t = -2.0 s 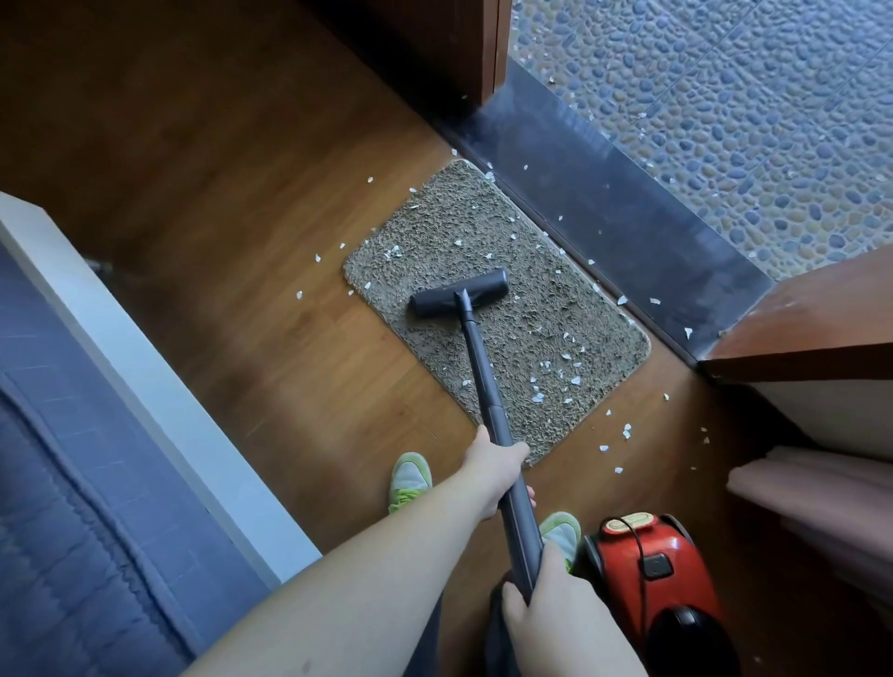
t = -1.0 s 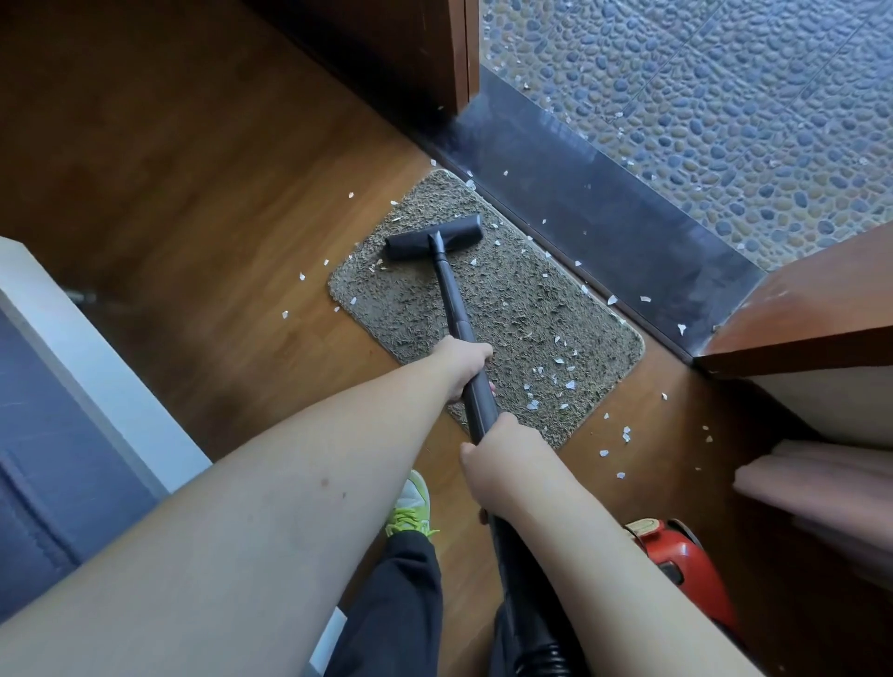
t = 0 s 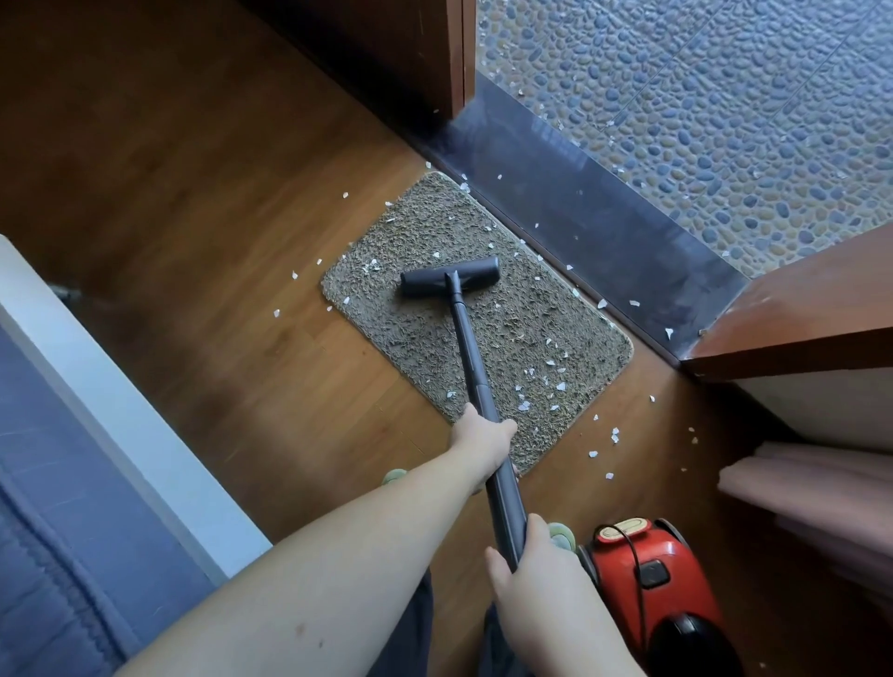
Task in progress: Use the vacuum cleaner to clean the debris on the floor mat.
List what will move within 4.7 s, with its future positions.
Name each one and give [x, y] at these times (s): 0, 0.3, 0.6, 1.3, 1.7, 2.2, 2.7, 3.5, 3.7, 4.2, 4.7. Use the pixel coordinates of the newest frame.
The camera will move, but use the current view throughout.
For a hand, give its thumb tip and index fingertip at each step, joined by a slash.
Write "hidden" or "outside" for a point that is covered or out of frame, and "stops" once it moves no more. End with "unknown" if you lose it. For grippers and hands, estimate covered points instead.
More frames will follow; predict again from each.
black vacuum wand with floor nozzle: [481, 392] [470, 364] [457, 341] [474, 352] [466, 342] [486, 380] [490, 343] [500, 395] [501, 400] [493, 353] [496, 375]
left hand: [515, 422]/[475, 402] [499, 387]/[472, 386] [491, 366]/[469, 364] [482, 336]/[471, 341] [503, 369]/[482, 370] [528, 404]/[493, 400] [525, 371]/[503, 369] [542, 420]/[504, 411] [537, 431]/[500, 413] [527, 377]/[504, 377] [530, 395]/[502, 393]
right hand: [492, 530]/[523, 508] [483, 486]/[505, 488] [465, 449]/[493, 448] [465, 391]/[472, 401] [488, 459]/[493, 463] [517, 525]/[518, 518] [514, 469]/[515, 471] [527, 554]/[536, 540] [530, 566]/[540, 546] [517, 488]/[517, 488] [513, 514]/[513, 494]

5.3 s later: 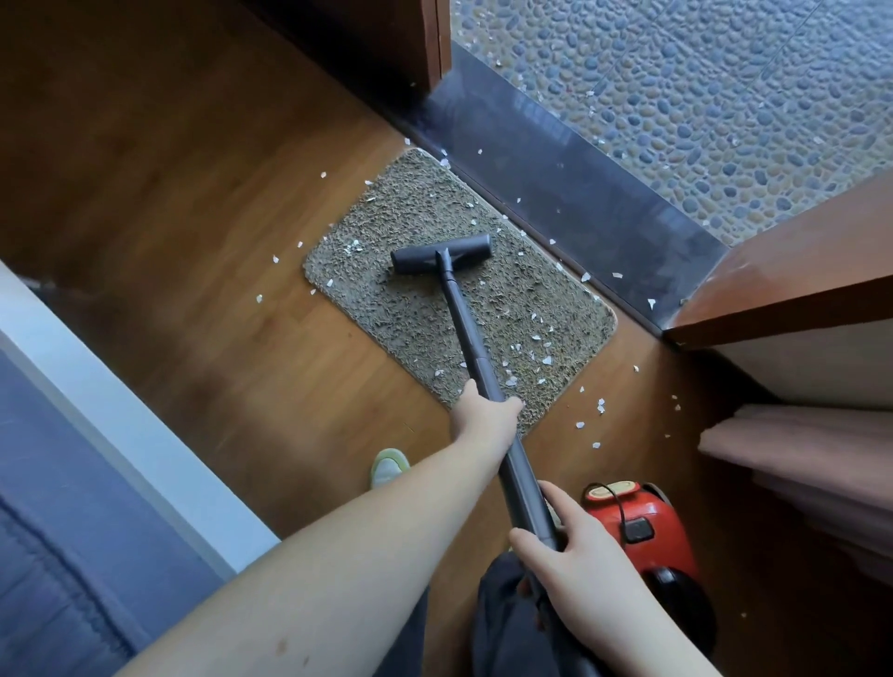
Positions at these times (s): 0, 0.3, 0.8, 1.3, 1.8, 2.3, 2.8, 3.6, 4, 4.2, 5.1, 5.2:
black vacuum wand with floor nozzle: [483, 374] [474, 340] [478, 353] [467, 315] [454, 248] [459, 223] [474, 263] [422, 216] [412, 187] [421, 185] [524, 255] [531, 268]
left hand: [519, 399]/[485, 380] [503, 358]/[477, 349] [507, 377]/[471, 359] [499, 343]/[461, 324] [485, 274]/[455, 264] [488, 247]/[457, 242] [503, 307]/[469, 289] [450, 238]/[430, 235] [443, 208]/[432, 217] [455, 210]/[443, 218] [546, 283]/[514, 272] [549, 298]/[521, 289]
right hand: [509, 529]/[513, 501] [500, 469]/[494, 449] [499, 496]/[503, 464] [484, 442]/[479, 413] [460, 336]/[457, 327] [464, 301]/[458, 290] [483, 369]/[488, 327] [427, 292]/[427, 282] [407, 249]/[417, 251] [420, 254]/[423, 256] [527, 342]/[527, 339] [530, 359]/[530, 352]

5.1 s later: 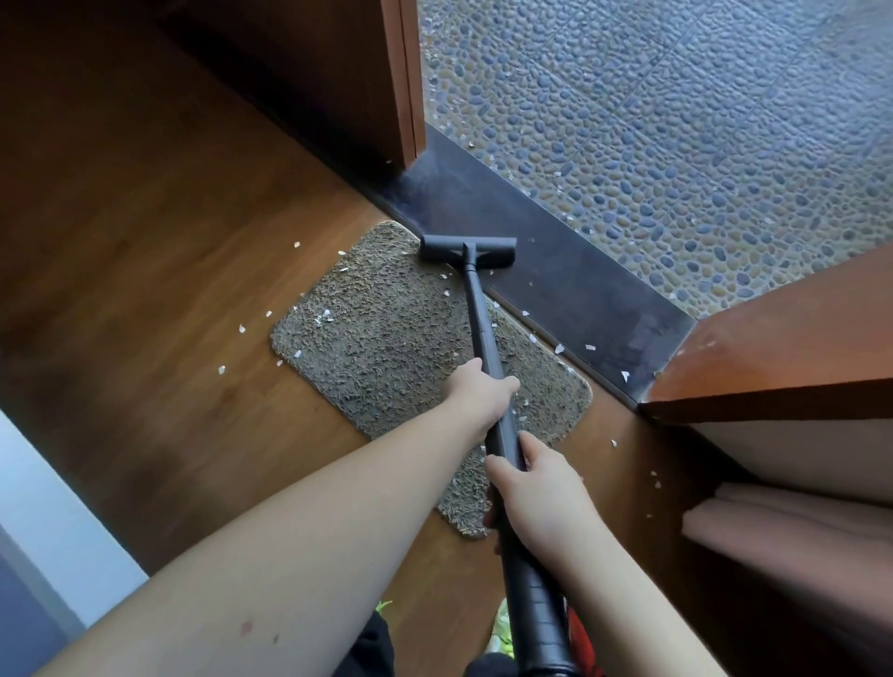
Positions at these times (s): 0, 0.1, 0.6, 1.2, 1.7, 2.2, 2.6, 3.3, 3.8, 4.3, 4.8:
black vacuum wand with floor nozzle: [488, 356] [496, 371] [488, 422] [472, 436] [504, 468] [488, 441] [443, 395] [449, 463] [488, 442] [495, 492] [515, 512]
left hand: [513, 379]/[481, 363] [516, 396]/[489, 382] [524, 446]/[491, 423] [507, 465]/[475, 440] [538, 506]/[497, 468] [527, 480]/[490, 452] [487, 422]/[457, 413] [495, 497]/[466, 480] [526, 472]/[497, 459] [527, 529]/[502, 508] [544, 546]/[518, 528]
right hand: [489, 464]/[489, 462] [493, 485]/[493, 478] [485, 553]/[482, 548] [477, 582]/[473, 563] [517, 646]/[514, 634] [501, 603]/[493, 586] [436, 516]/[445, 504] [474, 635]/[474, 641] [490, 584]/[495, 593] outside/[497, 670] outside

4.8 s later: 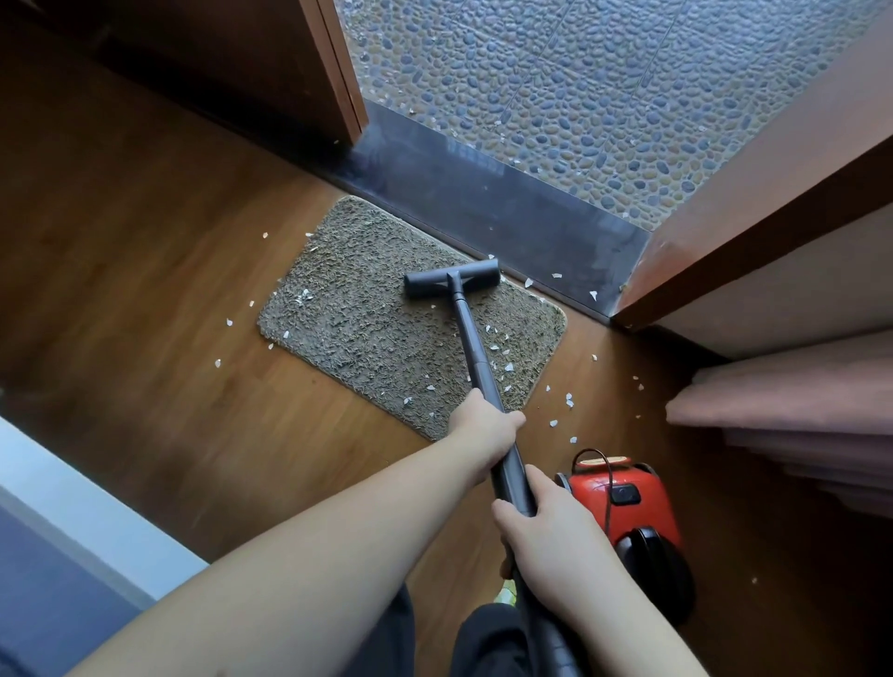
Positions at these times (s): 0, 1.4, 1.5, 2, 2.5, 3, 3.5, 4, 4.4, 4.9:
black vacuum wand with floor nozzle: [483, 380] [516, 341] [521, 350] [566, 398] [583, 426] [613, 390] [576, 418] [537, 420] [462, 422] [484, 450]
left hand: [518, 412]/[496, 408] [553, 371]/[524, 369] [560, 381]/[531, 377] [591, 435]/[569, 427] [601, 463]/[571, 442] [623, 427]/[599, 414] [582, 461]/[554, 434] [559, 468]/[525, 437] [496, 460]/[464, 433] [523, 497]/[483, 459]
right hand: [502, 501]/[505, 505] [519, 434]/[530, 432] [524, 449]/[537, 450] [572, 523]/[580, 533] [581, 561]/[589, 557] [601, 492]/[606, 504] [570, 551]/[567, 532] [522, 557]/[546, 508] [466, 568]/[481, 523] [504, 613]/[504, 555]

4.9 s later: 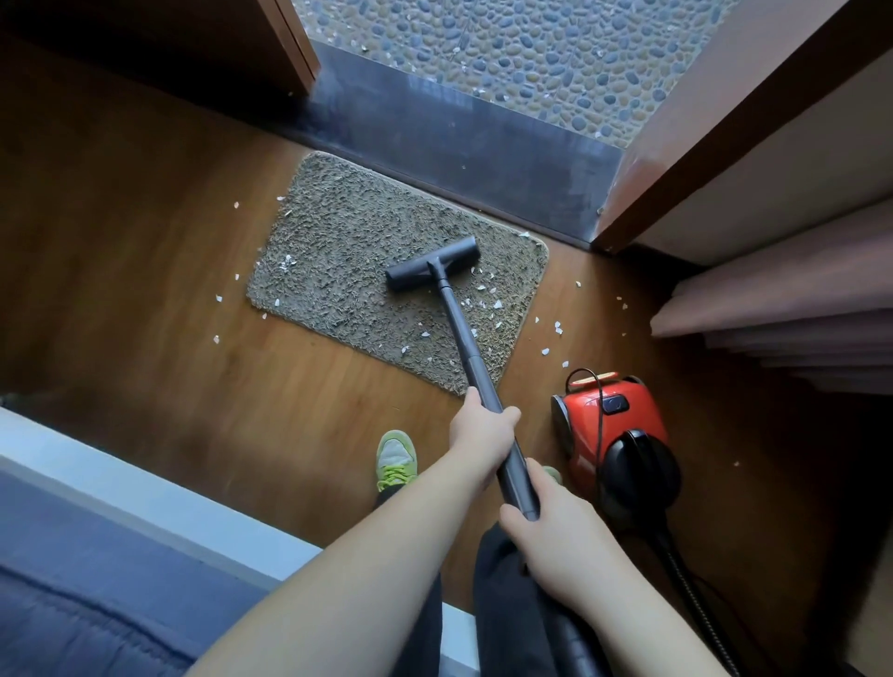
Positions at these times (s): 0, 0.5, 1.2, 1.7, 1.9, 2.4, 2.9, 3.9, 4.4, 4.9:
black vacuum wand with floor nozzle: [477, 374] [517, 395] [526, 408] [516, 421] [513, 407] [501, 387] [523, 431] [522, 393] [533, 427] [463, 373]
left hand: [516, 410]/[479, 386] [547, 437]/[506, 409] [555, 449]/[517, 423] [546, 462]/[499, 431] [543, 449]/[500, 419] [534, 422]/[496, 400] [558, 481]/[516, 445] [553, 433]/[532, 425] [560, 467]/[524, 439] [498, 406]/[483, 404]
right hand: [506, 498]/[503, 456] [547, 539]/[540, 496] [553, 542]/[566, 530] [542, 558]/[556, 528] [537, 535]/[548, 508] [519, 503]/[535, 484] [557, 587]/[569, 534] [553, 521]/[564, 519] [558, 600]/[561, 561] [483, 494]/[505, 474]

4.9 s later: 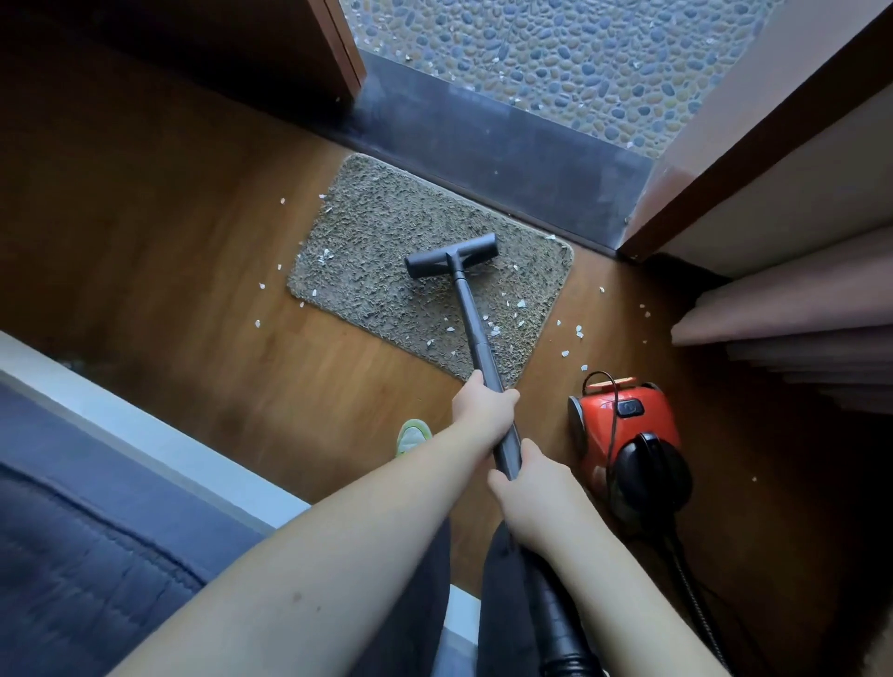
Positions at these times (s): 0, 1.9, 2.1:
black vacuum wand with floor nozzle: [483, 360] [302, 280] [303, 267]
left hand: [513, 394]/[499, 391] [351, 298]/[321, 297] [354, 289]/[317, 291]
right hand: [493, 466]/[515, 453] [328, 337]/[353, 334] [327, 316]/[355, 314]

